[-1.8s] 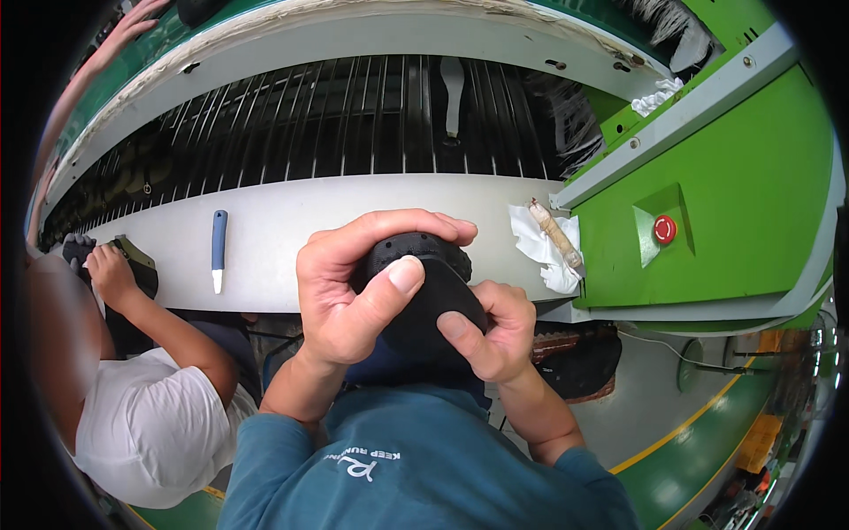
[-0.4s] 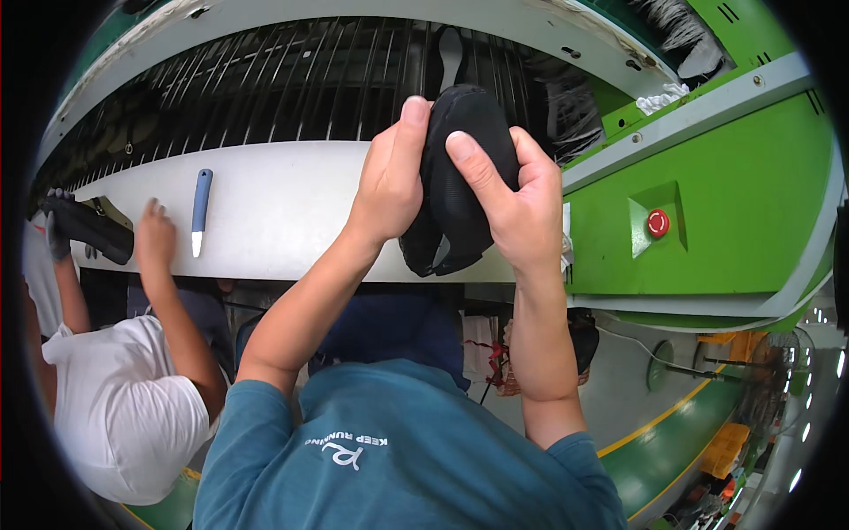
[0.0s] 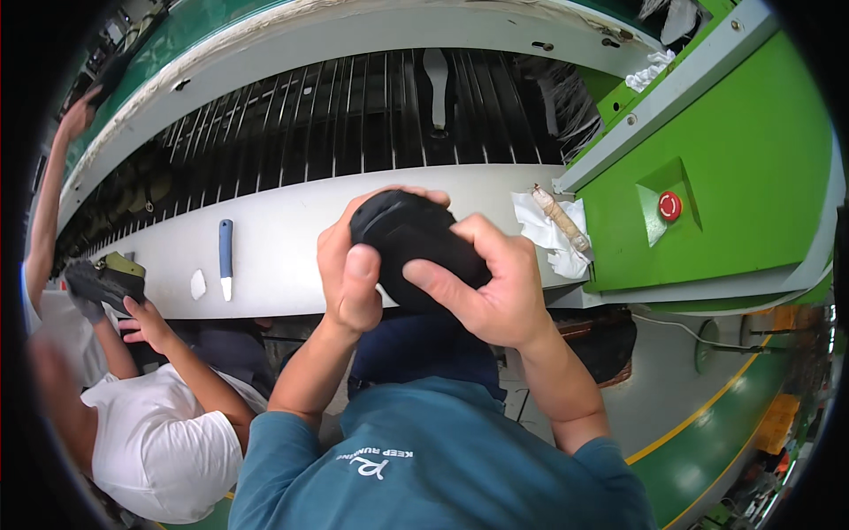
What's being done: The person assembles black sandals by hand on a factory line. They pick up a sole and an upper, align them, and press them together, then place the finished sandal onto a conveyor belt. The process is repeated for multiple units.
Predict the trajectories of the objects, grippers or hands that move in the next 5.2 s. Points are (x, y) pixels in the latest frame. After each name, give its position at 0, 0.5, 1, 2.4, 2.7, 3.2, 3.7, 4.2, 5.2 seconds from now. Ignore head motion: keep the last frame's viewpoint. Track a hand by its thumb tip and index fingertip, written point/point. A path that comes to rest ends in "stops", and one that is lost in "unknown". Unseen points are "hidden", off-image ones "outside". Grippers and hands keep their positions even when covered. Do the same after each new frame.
black sandal with sole on green last: (414, 249) (336, 305) (337, 320) hidden hidden hidden (105, 95) (105, 95) hidden
black dotted sandal upper on green last: (436, 90) (436, 90) (436, 90) (436, 90) (436, 90) (436, 189) (429, 192) (396, 188) (382, 164)
black sandal sole: hidden hidden hidden (480, 214) (491, 187) (491, 216) (500, 216) (473, 266) (410, 202)
left hand: (364, 243)/(409, 192) (332, 333)/(339, 253) (302, 327)/(319, 282) (278, 300)/(238, 233) (359, 433)/(317, 322) (426, 159)/(393, 118) (455, 136)/(420, 95) (446, 185)/(411, 112) (300, 132)/(383, 119)
right hand: (407, 270)/(438, 252) (372, 311)/(399, 292) (362, 317)/(396, 305) (483, 168)/(501, 131) (448, 173)/(475, 130) (467, 185)/(497, 140) (470, 199)/(488, 158) (439, 254)/(453, 235) (370, 213)/(422, 146)

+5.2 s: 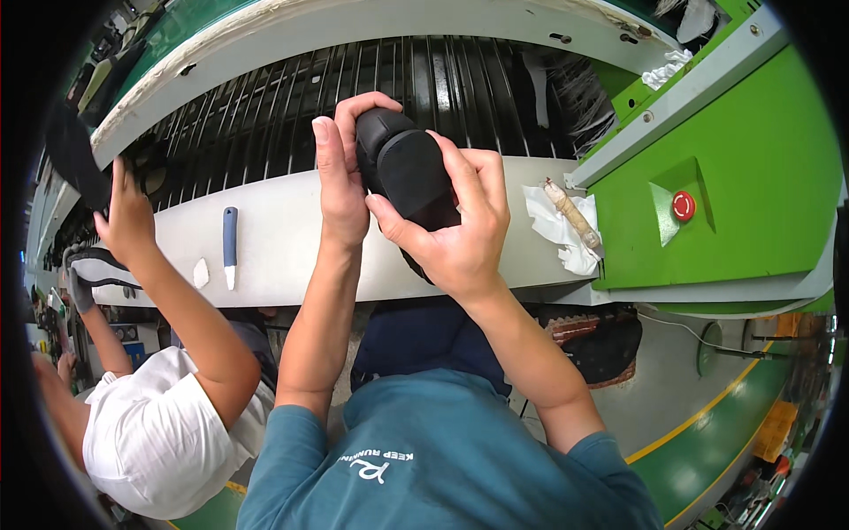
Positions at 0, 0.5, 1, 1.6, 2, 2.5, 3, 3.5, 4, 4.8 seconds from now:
black dotted sandal upper on green last: (391, 152) (387, 155) (383, 156) (370, 193) (355, 202) (386, 257) (383, 259) (383, 266) (400, 252) (402, 257)
black sandal sole: (419, 192) (418, 190) (420, 197) (411, 235) (403, 241) (384, 286) (397, 297) (391, 301) (404, 287) (408, 293)
left hand: (308, 119)/(393, 108) (304, 122)/(389, 107) (408, 160)/(385, 108) (377, 209)/(349, 131) (353, 228)/(332, 147) (341, 268)/(336, 232) (356, 292)/(334, 249) (361, 290)/(338, 258) (362, 274)/(346, 245) (389, 293)/(374, 280)
right hand: (378, 203)/(433, 136) (381, 204)/(426, 138) (383, 213)/(423, 136) (405, 202)/(417, 182) (382, 205)/(393, 192) (360, 262)/(367, 249) (393, 290)/(408, 275) (383, 291)/(407, 275) (437, 280)/(451, 262) (427, 281)/(446, 261)

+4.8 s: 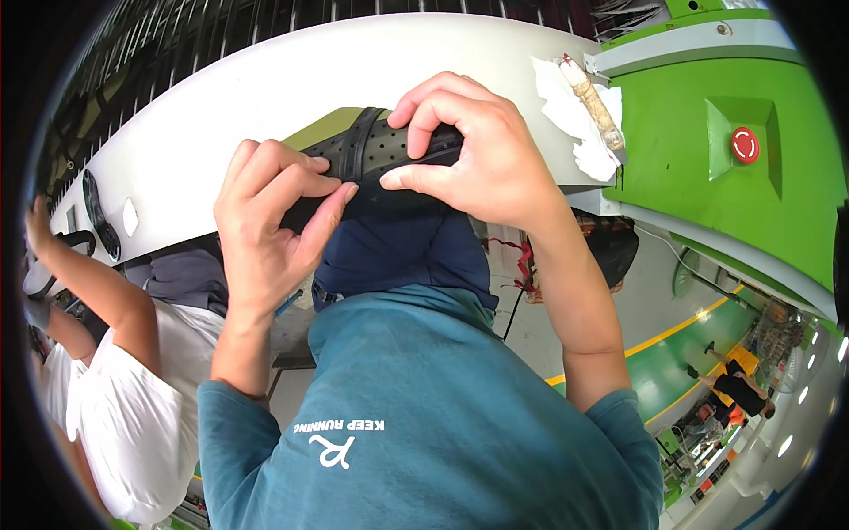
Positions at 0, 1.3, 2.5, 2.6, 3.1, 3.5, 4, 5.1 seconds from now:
black dotted sandal upper on green last: (361, 146) (398, 127) (353, 129) (351, 127) (372, 116) (374, 115) (377, 108) (401, 122)
black sandal sole: (371, 196) (422, 169) (339, 174) (339, 174) (365, 158) (369, 154) (374, 149) (402, 161)
left hand: (345, 198)/(322, 184) (407, 166)/(417, 86) (307, 180)/(293, 145) (303, 178)/(290, 155) (330, 155)/(309, 134) (341, 155)/(305, 135) (351, 149)/(303, 139) (367, 163)/(293, 161)
right hand: (398, 177)/(426, 149) (458, 112)/(461, 53) (362, 162)/(400, 149) (362, 161)/(401, 152) (398, 147)/(428, 136) (397, 142)/(428, 131) (397, 134)/(451, 104) (450, 163)/(448, 79)

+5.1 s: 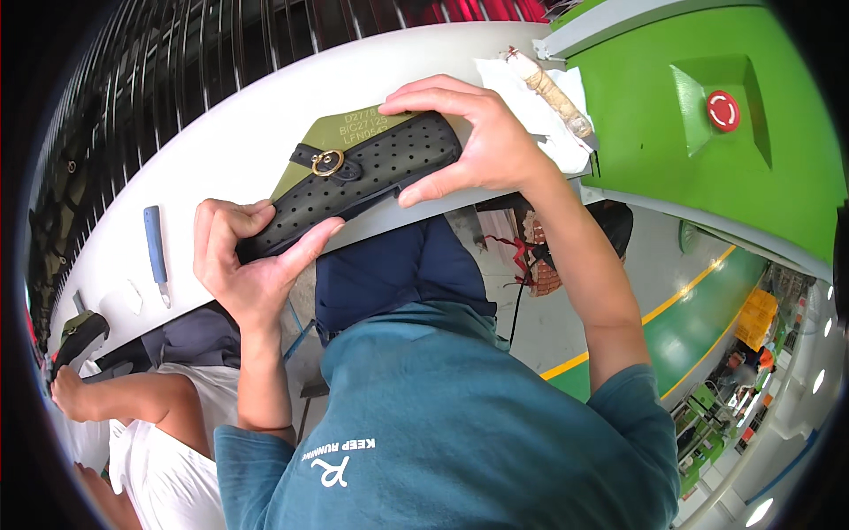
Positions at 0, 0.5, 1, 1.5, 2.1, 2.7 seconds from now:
black dotted sandal upper on green last: (352, 170) (235, 198) (130, 290) (161, 211) (262, 195) (223, 347)
black sandal sole: (361, 208) (294, 331) (183, 359) (185, 257) (290, 257) (257, 400)
left hand: (329, 217)/(259, 235) (375, 369)/(108, 168) (259, 346)/(142, 191) (67, 317)/(56, 240) (173, 340)/(202, 106) (201, 451)/(206, 296)
right hand: (411, 196)/(389, 111) (288, 466)/outside unknown

